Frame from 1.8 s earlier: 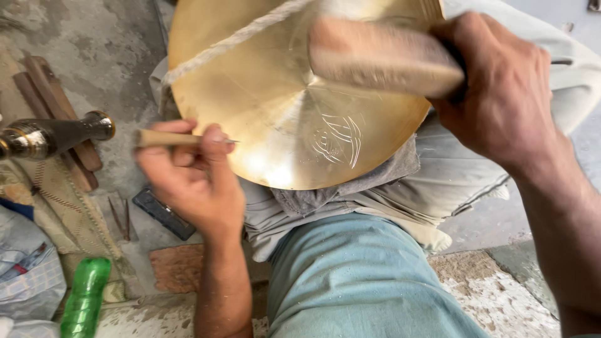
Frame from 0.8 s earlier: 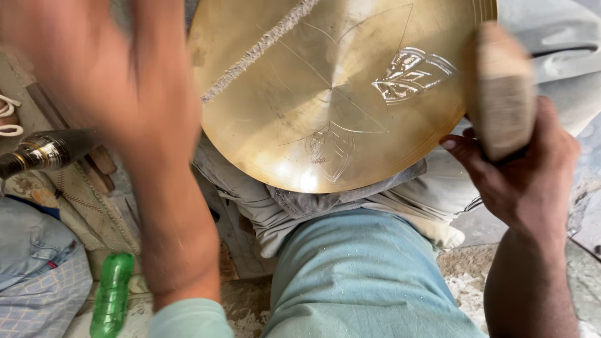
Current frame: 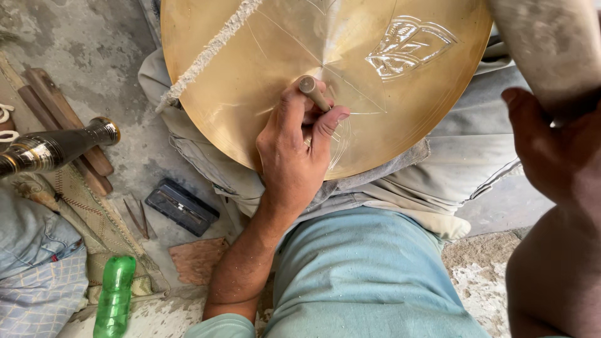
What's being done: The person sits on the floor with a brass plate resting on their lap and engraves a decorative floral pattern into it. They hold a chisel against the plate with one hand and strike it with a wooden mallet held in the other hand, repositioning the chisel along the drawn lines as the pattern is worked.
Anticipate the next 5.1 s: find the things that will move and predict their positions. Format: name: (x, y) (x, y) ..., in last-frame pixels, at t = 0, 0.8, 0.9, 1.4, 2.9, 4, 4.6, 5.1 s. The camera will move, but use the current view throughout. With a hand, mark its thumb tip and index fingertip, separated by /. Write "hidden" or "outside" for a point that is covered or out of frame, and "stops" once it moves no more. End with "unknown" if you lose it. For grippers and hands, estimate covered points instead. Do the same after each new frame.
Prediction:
wooden mallet: (554, 56) (569, 19) (480, 60) (491, 132) (477, 155) (399, 45) (413, 63) (492, 75)
small wooden-handled chisel: (317, 97) (333, 93) (343, 105) (396, 117) (392, 131) (311, 96) (323, 98) (341, 100)
left hand: (344, 109)/(319, 83) (358, 113)/(338, 89) (363, 114)/(344, 85) (368, 121)/(401, 107) (367, 123)/(385, 119) (336, 113)/(314, 99) (343, 112)/(321, 87) (353, 126)/(342, 85)
right hand: (506, 110)/(529, 82) (547, 66)/(515, 12) (538, 66)/(524, 11) (485, 162)/(517, 138) (441, 177)/(482, 152) (452, 101)/(451, 10) (446, 92)/(443, 6) (484, 128)/(522, 54)

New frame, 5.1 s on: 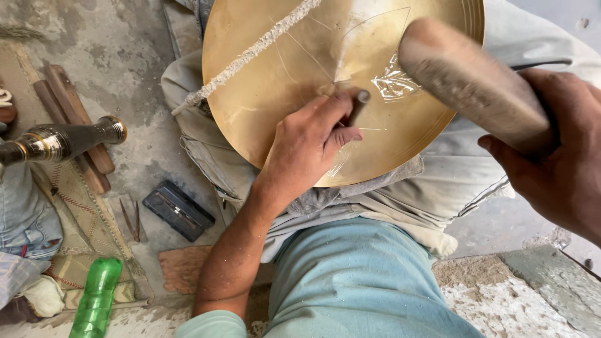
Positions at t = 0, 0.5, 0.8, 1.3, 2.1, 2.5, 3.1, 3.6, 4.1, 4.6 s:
wooden mallet: (488, 94) (499, 62) (490, 70) outside (331, 70) (312, 103) (384, 15) (396, 33) (348, 59) (369, 84)
small wooden-handled chisel: (357, 108) (359, 111) (342, 121) (307, 88) hidden hidden (319, 99) (291, 125) hidden hidden
left hand: (365, 132)/(359, 94) (366, 133)/(360, 102) (360, 124)/(336, 107) (332, 92)/(304, 73) (323, 114)/(310, 112) (333, 111)/(331, 117) (340, 97)/(313, 85) (315, 115)/(297, 110) (322, 116)/(304, 110) (330, 132)/(314, 128)
right hand: (481, 140)/(514, 77) (510, 107)/(519, 60) (525, 69)/(500, 31) outside (440, 47)/outside (416, 54)/outside outside (559, 9)/outside (483, 9)/outside (376, 74)/(299, 41)

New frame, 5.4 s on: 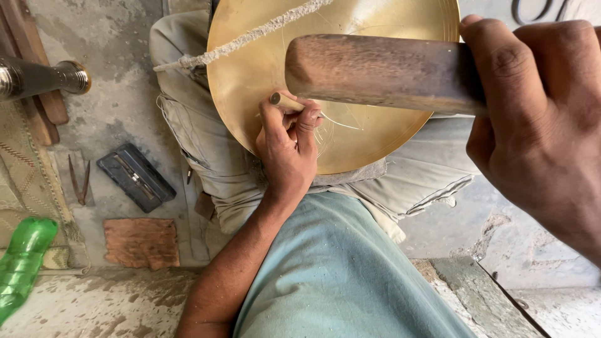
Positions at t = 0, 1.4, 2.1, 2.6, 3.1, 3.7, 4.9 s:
wooden mallet: (423, 75) (427, 165) (479, 175) (432, 118) (434, 52) (324, 47) (311, 95)
small wooden-handled chisel: (293, 105) (389, 130) (384, 116) (361, 96) (295, 85) hidden hidden
left hand: (314, 108)/(298, 102) (364, 115)/(382, 114) (369, 106)/(390, 104) (355, 104)/(371, 81) (315, 86)/(302, 88) (307, 106)/(297, 106) (310, 133)/(304, 127)
right hand: (506, 85)/(476, 35) (426, 188)/(456, 167) (432, 192)/(471, 166) (456, 150)/(475, 115) (465, 79)/(458, 19) (412, 58)/(378, 9) (403, 89)/(350, 15)

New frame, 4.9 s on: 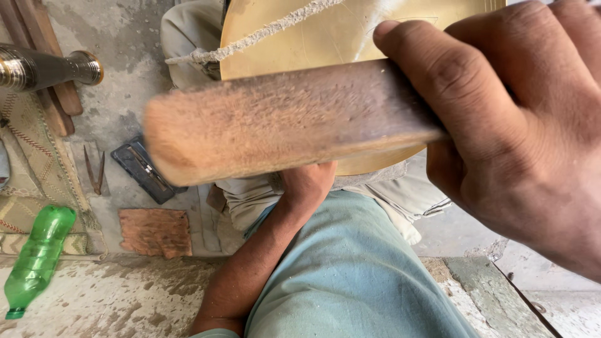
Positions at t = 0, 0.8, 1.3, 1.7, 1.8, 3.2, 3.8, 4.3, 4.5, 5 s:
wooden mallet: (338, 115) (458, 81) (483, 62) (458, 93) (494, 73) (423, 93) (543, 150) (514, 187) (510, 186) (514, 166)
small wooden-handled chisel: hidden (357, 103) (369, 98) (364, 105) (365, 98) hidden (177, 137) (185, 203) (192, 203) (270, 144)
left hand: (328, 138)/(322, 131) (372, 111)/(356, 88) (371, 114)/(370, 91) (358, 112)/(369, 91) (358, 112)/(370, 87) (347, 118)/(337, 111) (201, 134)/(180, 125) (198, 204)/(186, 184) (201, 206)/(191, 184) (292, 159)/(275, 129)
right hand: (444, 109)/(390, 28) (521, 105)/(522, 41) (505, 115)/(515, 55) (512, 114)/(513, 66) (514, 119)/(514, 73) (487, 118)/(466, 73) (493, 147)/(512, 144) (475, 182)/(503, 177) (474, 182)/(502, 178) (480, 165)/(504, 163)

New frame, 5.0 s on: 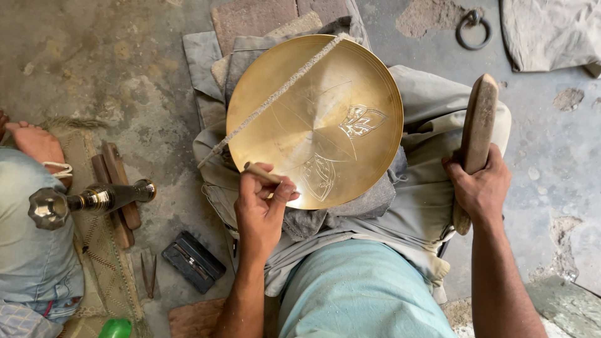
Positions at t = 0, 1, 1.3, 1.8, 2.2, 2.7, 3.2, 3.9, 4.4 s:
wooden mallet: (475, 150) (420, 89) (379, 116) (384, 112) (379, 113) (379, 121) (391, 100) (382, 108) (380, 111)
small wooden-handled chisel: (269, 177) (323, 142) (323, 144) (322, 143) stops
left hand: (287, 182)/(272, 167) (334, 155)/(324, 140) (333, 152)/(324, 144) (333, 151)/(322, 144) (332, 150)/(323, 141) (330, 149)/(323, 140) stops
right hand: (448, 158)/(468, 151) (421, 120)/(426, 79) (415, 116)/(397, 86) (425, 117)/(405, 88) (422, 121)/(397, 90) (421, 124)/(400, 100) (428, 116)/(412, 81) (424, 113)/(406, 86) (427, 119)/(401, 86)

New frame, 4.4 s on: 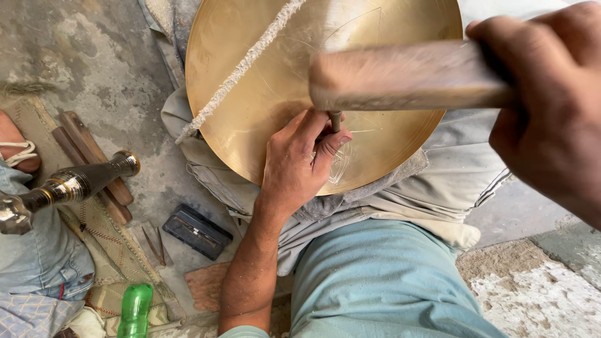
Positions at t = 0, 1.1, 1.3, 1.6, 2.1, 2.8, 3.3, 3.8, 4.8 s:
wooden mallet: (437, 75) (434, 95) (476, 64) (458, 51) (436, 34) (414, 53) (432, 69) (430, 53) (449, 39)
small wooden-handled chisel: (335, 121) (336, 125) (309, 118) (322, 119) (323, 112) (326, 113) stops
left hand: (352, 131)/(338, 115) (346, 134)/(338, 119) (333, 128)/(320, 111) (340, 128)/(323, 108) (342, 124)/(324, 112) (343, 125)/(325, 113) (343, 124)/(325, 114) (344, 126)/(327, 105) (346, 126)/(327, 113)
right hand: (522, 90)/(489, 31) (513, 115)/(486, 56) (519, 100)/(517, 42) (525, 73)/(522, 14) (516, 67)/(477, 4) (508, 76)/(459, 3) (515, 70)/(469, 17) (516, 75)/(482, 30) (493, 81)/(474, 12)

